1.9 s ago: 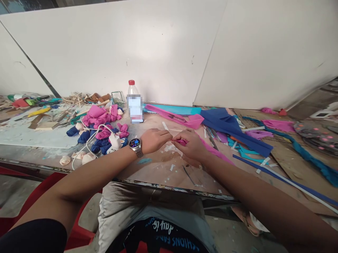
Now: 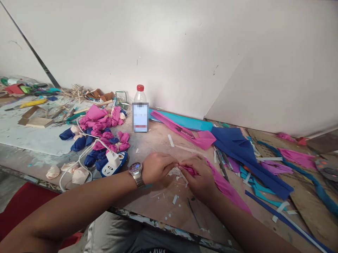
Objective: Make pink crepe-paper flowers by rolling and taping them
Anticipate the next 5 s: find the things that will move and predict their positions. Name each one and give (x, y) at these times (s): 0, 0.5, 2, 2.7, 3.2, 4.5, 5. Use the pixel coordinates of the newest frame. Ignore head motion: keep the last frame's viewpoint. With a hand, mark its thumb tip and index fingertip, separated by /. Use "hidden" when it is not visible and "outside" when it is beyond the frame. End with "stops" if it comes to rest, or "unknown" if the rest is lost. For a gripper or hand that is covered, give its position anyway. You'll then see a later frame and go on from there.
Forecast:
left hand: (177, 165)/(178, 166) (177, 168)/(179, 170) (179, 170)/(181, 169) (179, 169)/(180, 170) (180, 171)/(180, 171) (180, 171)/(181, 169) (181, 172)/(183, 172)

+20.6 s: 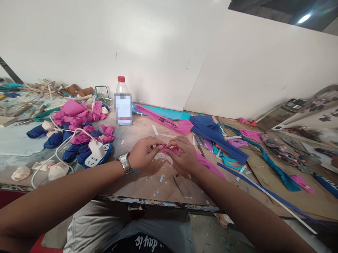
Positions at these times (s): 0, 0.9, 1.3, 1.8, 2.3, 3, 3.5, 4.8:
right hand: (165, 149)/(166, 147) (169, 145)/(169, 143) (169, 145)/(170, 143) (169, 144)/(170, 143) (163, 151)/(166, 149) stops

